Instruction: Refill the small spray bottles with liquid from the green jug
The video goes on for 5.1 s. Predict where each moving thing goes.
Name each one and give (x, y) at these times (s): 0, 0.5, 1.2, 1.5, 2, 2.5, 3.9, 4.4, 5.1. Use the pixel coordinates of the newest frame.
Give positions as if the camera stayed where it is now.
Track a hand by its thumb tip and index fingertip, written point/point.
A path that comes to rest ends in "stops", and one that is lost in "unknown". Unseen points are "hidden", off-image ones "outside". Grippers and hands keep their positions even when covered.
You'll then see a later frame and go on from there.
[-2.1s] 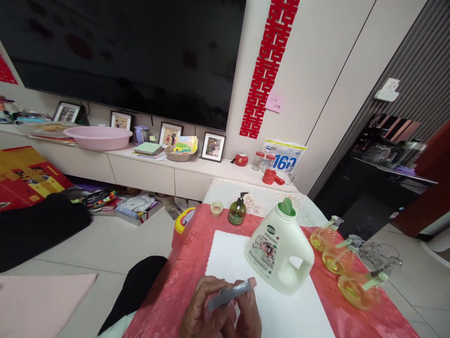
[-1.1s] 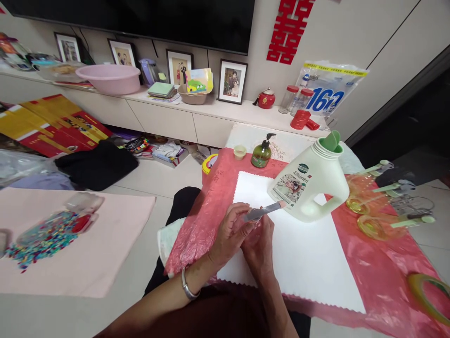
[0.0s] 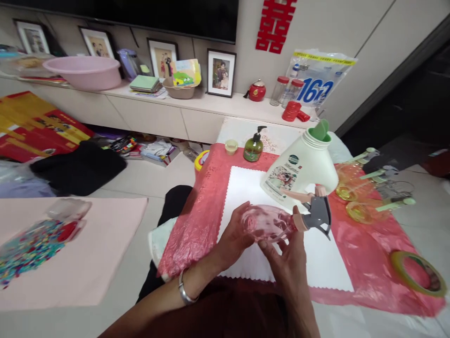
pink spray bottle with grey trigger: (274, 223) (319, 243) (390, 240) (382, 237) (382, 235) (378, 235) stops
roll of yellowish tape: (418, 272) (418, 272) (418, 272) (418, 272) (418, 272) (418, 272) (418, 272) (418, 272) (408, 269)
left hand: (254, 238)/(249, 205) (265, 244)/(263, 222) (258, 237)/(263, 228) stops
right hand: (259, 235)/(292, 206) (316, 248)/(337, 234) (382, 239)/(396, 231) (377, 240)/(391, 229) (381, 238)/(393, 228) (370, 253)/(387, 248) unknown

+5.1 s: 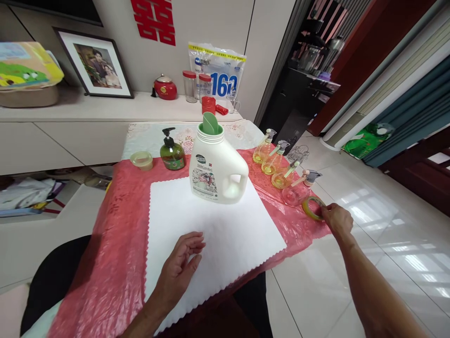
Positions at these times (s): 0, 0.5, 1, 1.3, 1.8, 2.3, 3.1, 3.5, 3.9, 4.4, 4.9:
green pump bottle: (172, 155) (172, 155) (172, 155) (172, 155) (172, 155) (172, 155) (172, 153) (167, 156) (180, 217) (178, 223) (180, 225)
black pump head: (168, 133) (168, 133) (168, 133) (168, 133) (168, 133) (168, 133) (168, 134) (161, 137) (176, 202) (173, 209) (168, 212)
red plastic sheet: (124, 236) (124, 236) (124, 236) (123, 251) (118, 252) (112, 254) stops
left hand: (198, 252)/(203, 241) (199, 256)/(205, 248) (110, 284)/(91, 267) (98, 302)/(86, 286) unknown
right hand: (322, 207)/(329, 212) (284, 215)/(285, 213) (236, 242)/(237, 235) (218, 244)/(215, 241) (216, 244)/(211, 243) (210, 244)/(204, 232) unknown

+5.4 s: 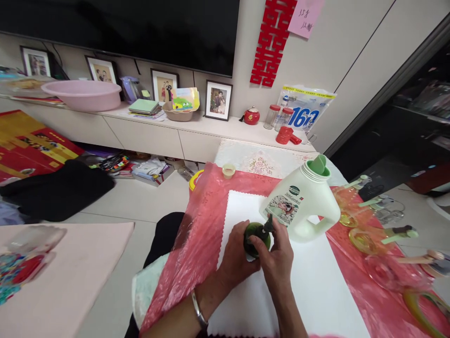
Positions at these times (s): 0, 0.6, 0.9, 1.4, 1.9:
black pump head: (266, 226) (264, 229) (274, 227) (316, 233) (293, 254)
right hand: (256, 234)/(268, 216) (259, 236)/(259, 222) (271, 235)/(267, 221) (315, 245)/(315, 230) (305, 264)/(292, 251)

